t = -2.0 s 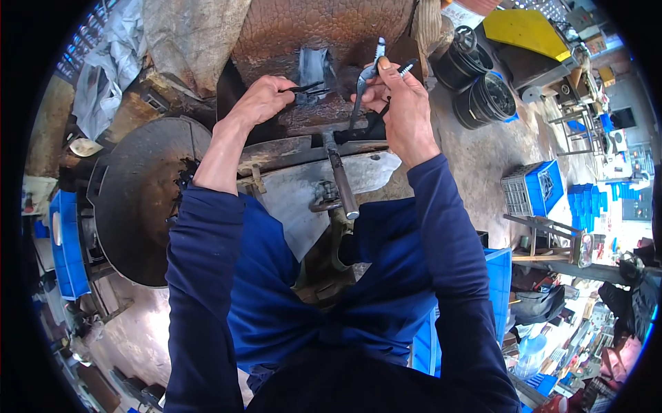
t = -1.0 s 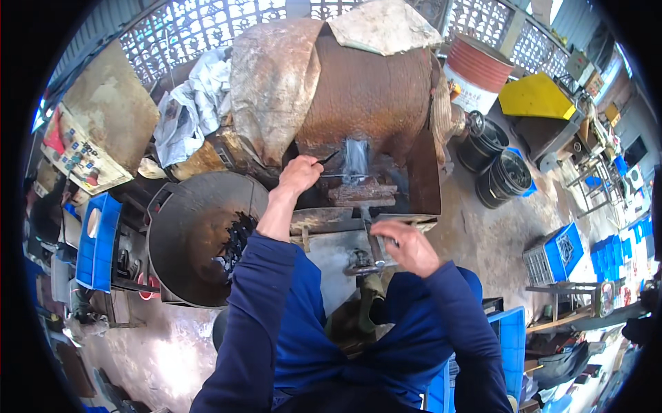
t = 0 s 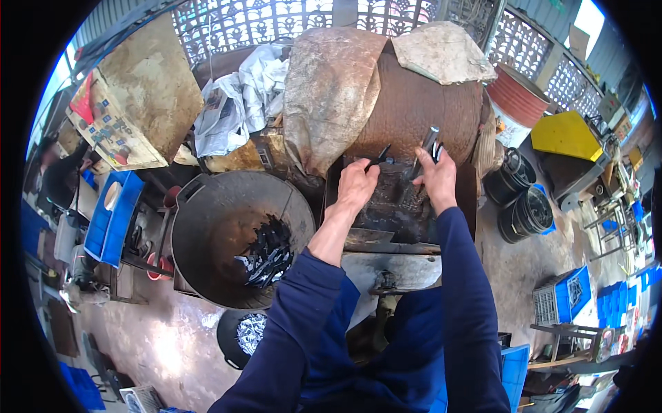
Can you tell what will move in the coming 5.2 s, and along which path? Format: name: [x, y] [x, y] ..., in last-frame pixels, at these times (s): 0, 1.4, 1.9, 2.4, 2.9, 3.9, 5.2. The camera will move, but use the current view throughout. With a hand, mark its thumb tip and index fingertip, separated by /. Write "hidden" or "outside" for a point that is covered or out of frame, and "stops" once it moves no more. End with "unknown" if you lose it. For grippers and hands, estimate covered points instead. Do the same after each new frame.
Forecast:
hinged metal clamp with lever handle: [422, 155] [421, 135] [422, 138] [421, 133] [420, 134] [419, 139] [418, 165]
black plier blanks: [376, 158] [395, 169] stops
plier halves with shiny ground jaws: [437, 152] [430, 140] [431, 142] [429, 137] [428, 138] [427, 140] [425, 146]
left hand: [373, 165]/[368, 168] [392, 172]/[385, 178] [395, 176]/[389, 181] [395, 173]/[390, 174] [394, 172]/[388, 172] [397, 172]/[390, 172] [400, 175]/[393, 170]
right hand: [418, 150]/[421, 149] [414, 136]/[417, 138] [416, 138]/[419, 139] [413, 135]/[417, 137] [412, 137]/[416, 139] [416, 139]/[417, 141] [414, 144]/[416, 146]

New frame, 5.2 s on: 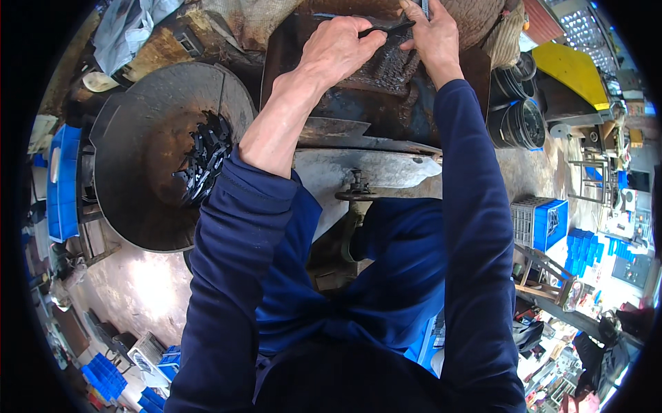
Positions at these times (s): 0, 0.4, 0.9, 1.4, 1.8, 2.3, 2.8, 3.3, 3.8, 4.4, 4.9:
hinged metal clamp with lever handle: [412, 31] [410, 32] [411, 32] [408, 34] [407, 33] [396, 30] outside [437, 4] [393, 180] stops
black plier blanks: [383, 31] [382, 30] [382, 31] [382, 34] [380, 30] [372, 19] [394, 12] outside [380, 22] [369, 52] [380, 36]
plier halves with shiny ground jaws: [425, 8] [425, 11] [425, 12] [422, 14] [421, 14] [416, 15] [431, 11] [443, 25] [400, 162] [450, 77] [462, 89]
left hand: [381, 40]/[371, 34] [382, 37]/[368, 39] [381, 43]/[370, 33] [381, 40]/[369, 42] [380, 42]/[369, 38] [378, 25]/[369, 23] [380, 26]/[376, 25] [384, 10]/[373, 8] [377, 32]/[361, 33] [356, 58]/[348, 60] [376, 47]/[378, 58]
right hand: [407, 2]/[410, 6] [407, 3]/[410, 7] [408, 3]/[411, 9] [404, 7]/[410, 20] [405, 7]/[411, 19] [412, 9]/[409, 6] [408, 8]/[405, 10] [412, 25]/[411, 21] [399, 155]/[389, 138] [427, 72]/[420, 68] [437, 81]/[429, 76]

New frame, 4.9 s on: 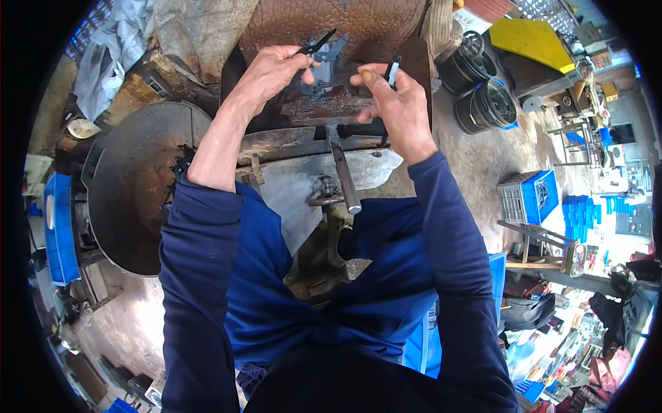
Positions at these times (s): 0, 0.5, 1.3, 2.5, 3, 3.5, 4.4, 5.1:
hinged metal clamp with lever handle: [342, 170] [344, 174] [346, 180] [334, 42] hidden hidden outside outside
black plier blanks: [312, 47] [315, 76] [306, 80] hidden hidden hidden hidden hidden
plier halves with shiny ground jaws: [392, 74] [362, 160] hidden hidden hidden hidden outside [354, 3]
left hand: [310, 58]/[315, 68] [301, 82]/[303, 86] [294, 85]/[298, 79] [281, 26]/[280, 30] [309, 28]/[309, 36] [306, 33]/[305, 33] [305, 37]/[308, 39] [313, 30]/[309, 31]
right hand: [365, 74]/[360, 71] [364, 164]/[340, 149] [356, 180]/[332, 167] outside unknown

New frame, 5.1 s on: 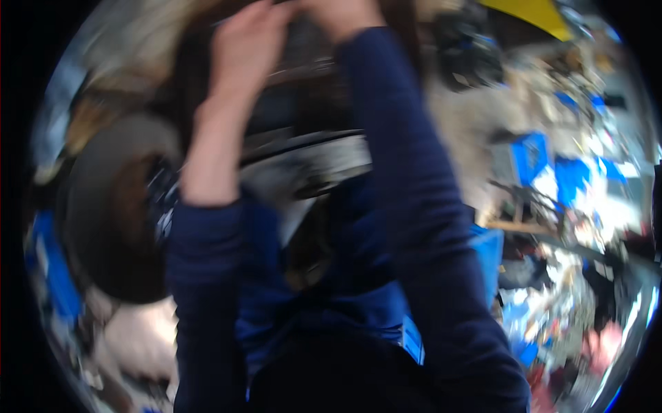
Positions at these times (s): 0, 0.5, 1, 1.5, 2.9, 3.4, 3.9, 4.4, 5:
hinged metal clamp with lever handle: outside outside [332, 182] [327, 181] [327, 181] [327, 181] [327, 181] [327, 181] [368, 102]
black plier blanks: hidden outside [263, 19] [279, 46] [285, 62] [280, 66] [280, 67] hidden hidden
plier halves with shiny ground jaws: outside outside [339, 168] [370, 78] [366, 67] [364, 66] [370, 72] [386, 126] [389, 105]
left hand: [274, 6]/[269, 6] outside [260, 33]/[247, 42] [263, 54]/[258, 59] [263, 74]/[274, 68] [257, 76]/[271, 66] [256, 72]/[261, 62] [251, 73]/[259, 65] [265, 16]/[259, 20]
right hand: outside outside [342, 173]/[320, 160] [337, 74]/[329, 69] [372, 46]/[355, 49] [373, 50]/[350, 49] [381, 52]/[359, 56] [356, 139]/[353, 125] [345, 105]/[344, 80]

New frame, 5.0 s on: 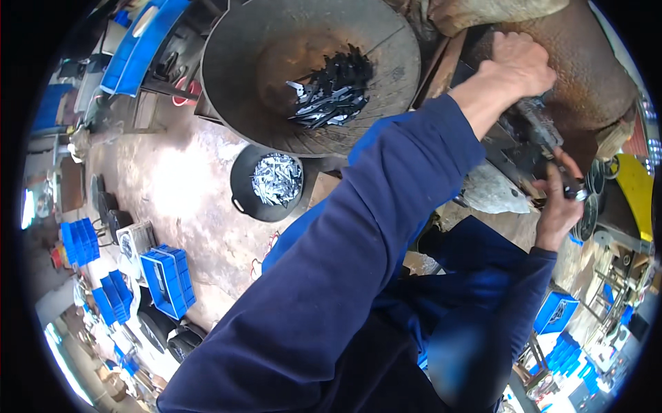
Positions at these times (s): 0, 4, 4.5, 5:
hinged metal clamp with lever handle: [567, 178] hidden hidden [571, 87]
handful of dark metal plier blanks: [323, 105] [325, 105] [314, 97] [308, 43]
left hand: [547, 73]/[535, 67] [331, 123]/[329, 110] [309, 116]/[310, 105] [293, 69]/[289, 67]

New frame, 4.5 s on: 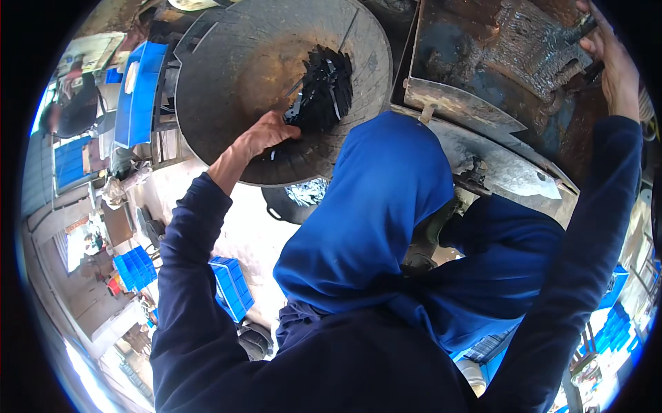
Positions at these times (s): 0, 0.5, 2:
handful of dark metal plier blanks: [288, 122] [257, 74] [312, 83]
left hand: [300, 132]/[301, 118] [266, 94]/[264, 91] [323, 111]/[328, 78]

